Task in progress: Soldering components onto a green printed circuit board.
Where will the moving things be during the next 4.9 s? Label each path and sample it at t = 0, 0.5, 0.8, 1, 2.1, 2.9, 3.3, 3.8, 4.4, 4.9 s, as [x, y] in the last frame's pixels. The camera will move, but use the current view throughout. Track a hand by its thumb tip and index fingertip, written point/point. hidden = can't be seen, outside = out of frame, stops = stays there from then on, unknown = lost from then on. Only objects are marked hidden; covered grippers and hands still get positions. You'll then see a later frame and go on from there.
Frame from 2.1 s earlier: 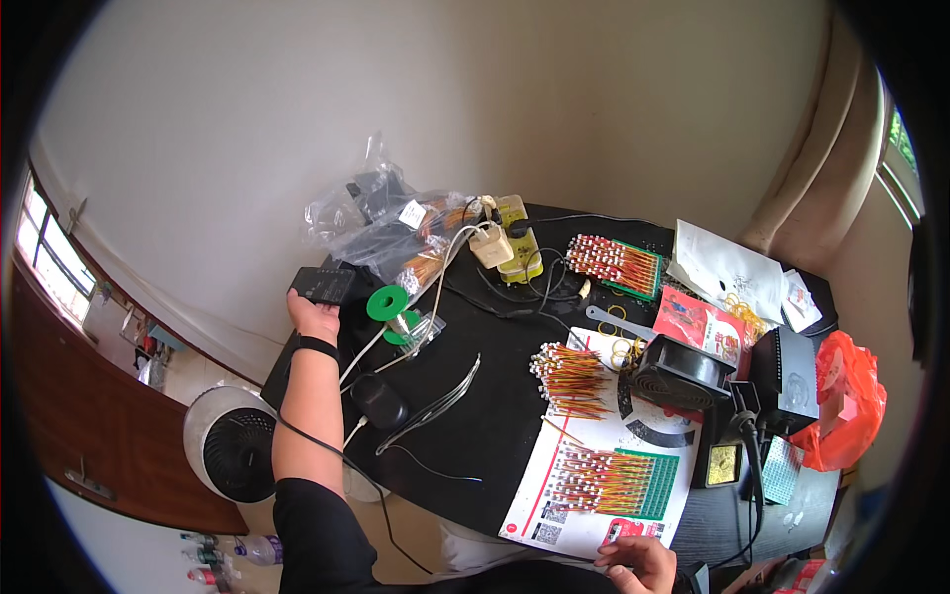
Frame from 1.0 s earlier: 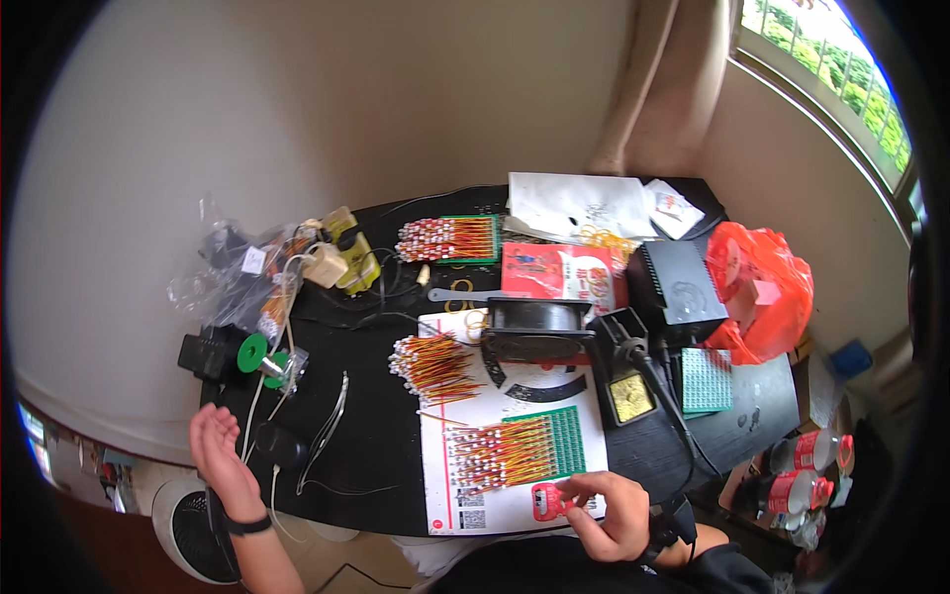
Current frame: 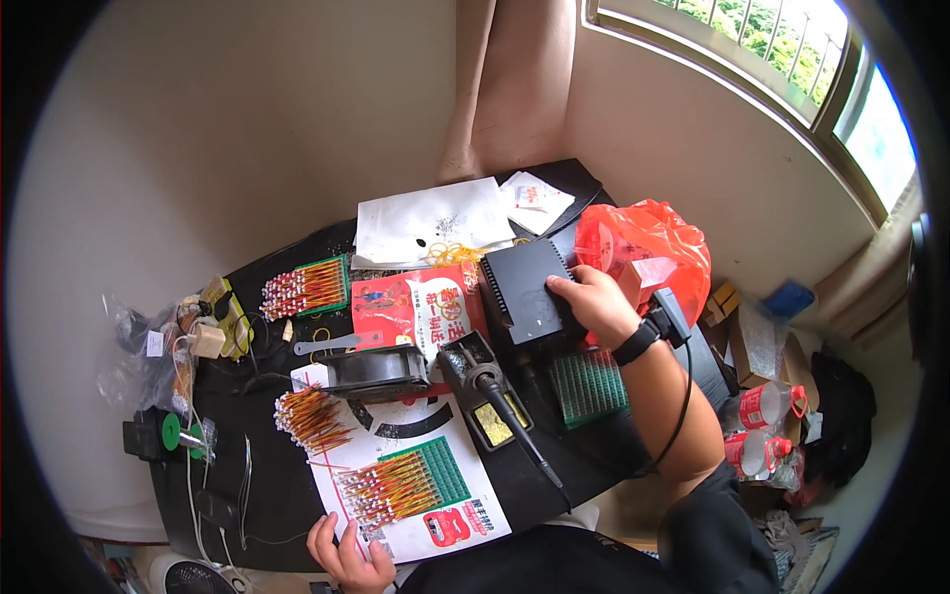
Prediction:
soldering iron: [509, 416] [509, 416] [509, 416] [509, 416] [509, 433] [556, 436] [504, 473] [501, 458] [498, 457] [487, 463]
bundle of silver solder wire: [245, 487] [245, 487] [245, 487] [245, 487] [245, 487] [245, 487] [258, 485] [285, 464] stops
left hand: [370, 541]/[347, 524] [384, 546]/[361, 530] [397, 546]/[380, 530] [397, 547]/[381, 530] [402, 548]/[391, 530] [297, 545]/[293, 539] [324, 501]/[317, 487] [386, 504]/[370, 487] stops
right hand: [547, 277]/[556, 285] [555, 268]/[553, 277] [574, 471]/[561, 437] [463, 497]/[485, 441] [516, 434]/[507, 408] [566, 463]/[581, 416] [531, 504]/[538, 448] [538, 440]/[520, 442] [533, 437]/[517, 441] [520, 458]/[507, 441]

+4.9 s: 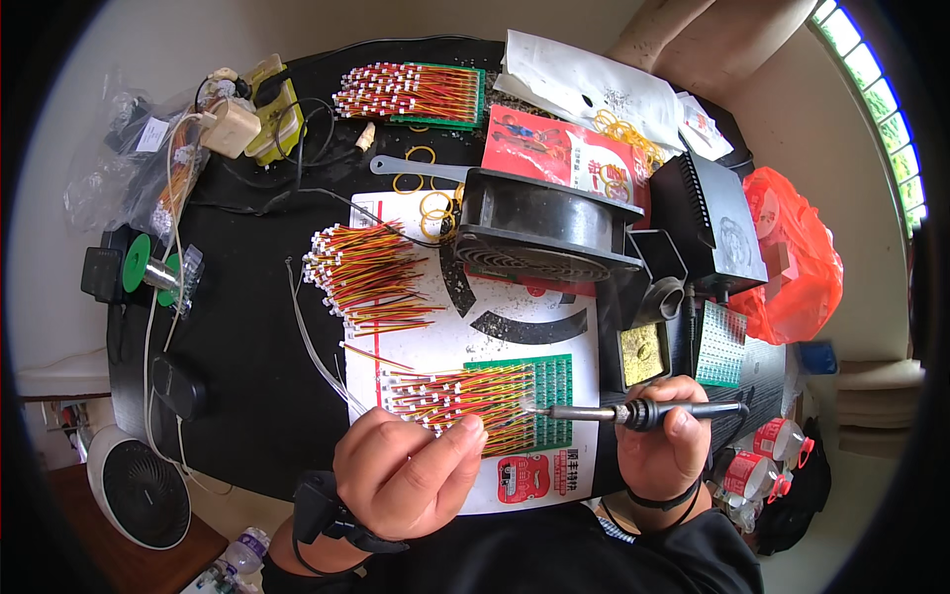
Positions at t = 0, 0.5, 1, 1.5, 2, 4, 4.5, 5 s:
soldering iron: [643, 414] [639, 421] [639, 423] [695, 375] [698, 372] [696, 424] [710, 391] [697, 395]
bundle of silver solder wire: [316, 358] [314, 356] [312, 353] [231, 295] [200, 317] stops
red and yellow wire with white connector: [378, 356] [378, 356] [378, 356] [378, 356] [378, 356] [529, 408] hidden hidden
left hand: [475, 434]/[480, 415] [470, 425]/[475, 404] [472, 422]/[474, 404] [264, 349]/[267, 344] [287, 371]/[300, 335] [482, 401]/[506, 382] unknown
right hand: [677, 417]/[654, 388] [668, 440]/[653, 398] [662, 453]/[654, 406] [674, 383]/[698, 351] [679, 386]/[702, 353] [726, 464]/[709, 401] [735, 418]/[723, 369] [707, 411]/[700, 375]

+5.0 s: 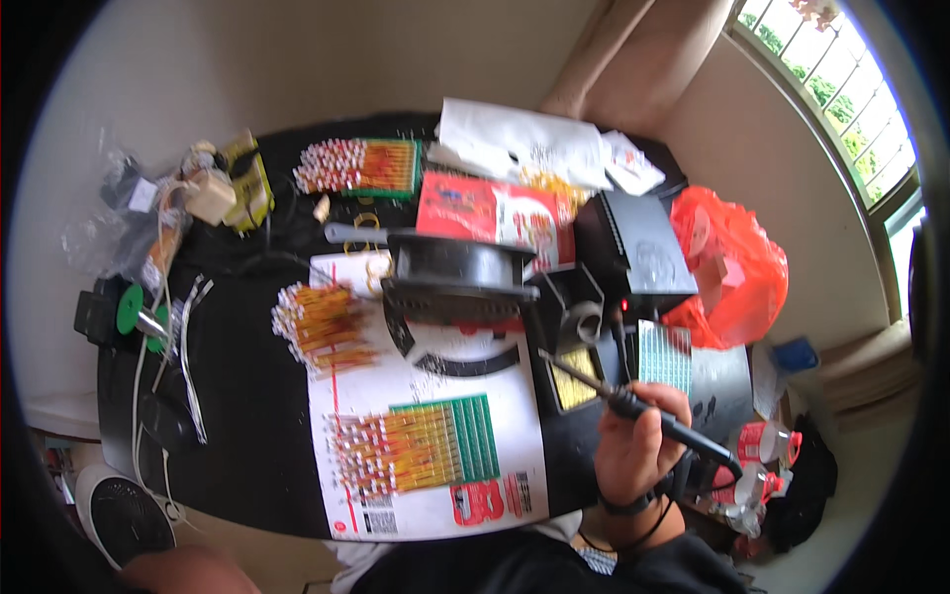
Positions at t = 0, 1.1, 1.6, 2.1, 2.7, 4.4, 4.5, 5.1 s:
soldering iron: [634, 407] [636, 405] [633, 412] [637, 413] [608, 450] [593, 451] [594, 451] [581, 453]
right hand: [644, 419]/[636, 389] [652, 426]/[650, 387] [648, 433]/[643, 395] [648, 435]/[652, 388] [588, 456]/[594, 431] [592, 458]/[598, 430] [591, 457]/[598, 429] [555, 454]/[567, 427]

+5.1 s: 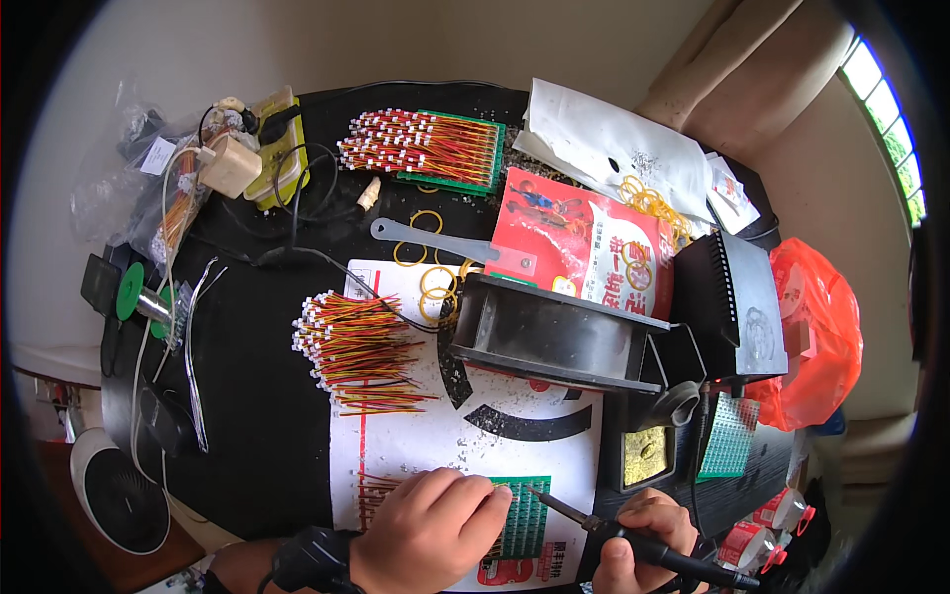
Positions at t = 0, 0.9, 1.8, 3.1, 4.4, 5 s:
soldering iron: [635, 544] [701, 474] [717, 474] [613, 538] stops
right hand: [608, 541]/[627, 512] [682, 515]/[716, 461] [738, 492]/[722, 456] [595, 530]/[615, 516] [604, 534]/[622, 516] [595, 532]/[614, 517]

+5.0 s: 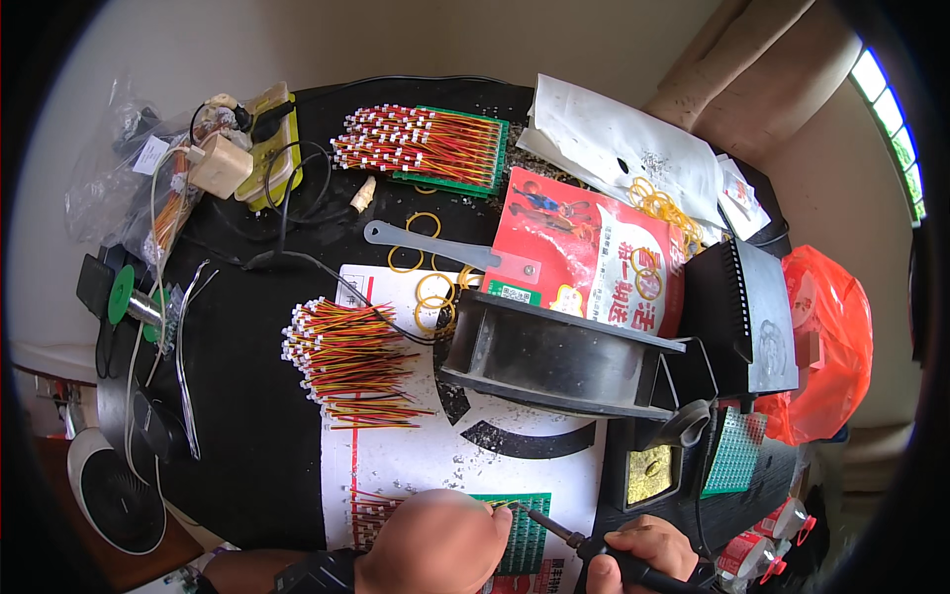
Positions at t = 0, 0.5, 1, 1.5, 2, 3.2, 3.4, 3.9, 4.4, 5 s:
soldering iron: [615, 560] [613, 561] [615, 561] [614, 561] [626, 563] [647, 558] [646, 559] [646, 559] [633, 561] [623, 562]
red and yellow wire with white connector: hidden hidden hidden hidden hidden [370, 428] [370, 430] [468, 504] [498, 511] [498, 501]
left hand: [494, 534]/[502, 516] [495, 537]/[500, 514] [493, 532]/[499, 514] [491, 530]/[499, 516] [490, 531]/[498, 517] [319, 442]/[335, 431] [317, 443]/[335, 429] [448, 532]/[450, 535] [498, 551]/[507, 534] [487, 529]/[500, 511]
right hand: [594, 553]/[614, 538] [593, 556]/[613, 540] [598, 553]/[615, 539] [596, 554]/[616, 541] [610, 558]/[624, 542] [632, 553]/[642, 534] [631, 556]/[643, 537] [629, 557]/[639, 539] [622, 556]/[634, 539] [606, 555]/[622, 539]

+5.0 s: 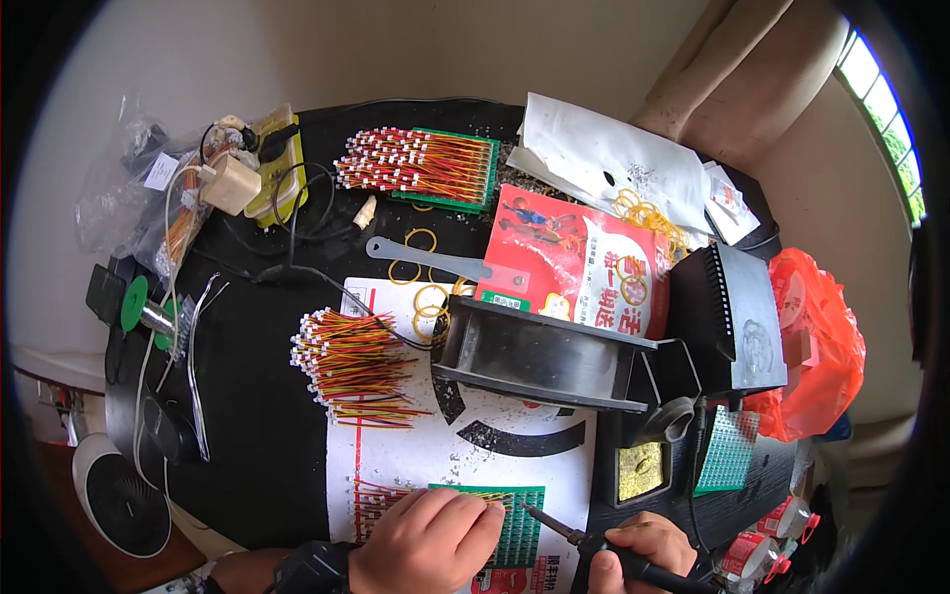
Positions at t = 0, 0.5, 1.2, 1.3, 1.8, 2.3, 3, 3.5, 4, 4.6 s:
left hand: [484, 526]/[496, 508] [487, 528]/[496, 508] [487, 527]/[496, 508] [489, 527]/[497, 509] [489, 529]/[495, 514] [489, 532]/[494, 514] [489, 532]/[494, 513] [488, 532]/[493, 513] [489, 529]/[495, 513] [332, 426]/[341, 419]
right hand: [598, 549]/[612, 533] [589, 545]/[606, 535] [593, 551]/[611, 535] [592, 551]/[610, 535] [590, 548]/[605, 536] [590, 546]/[605, 536] [589, 550]/[608, 537] [586, 551]/[605, 538] [606, 553]/[617, 536] [622, 547]/[631, 530]

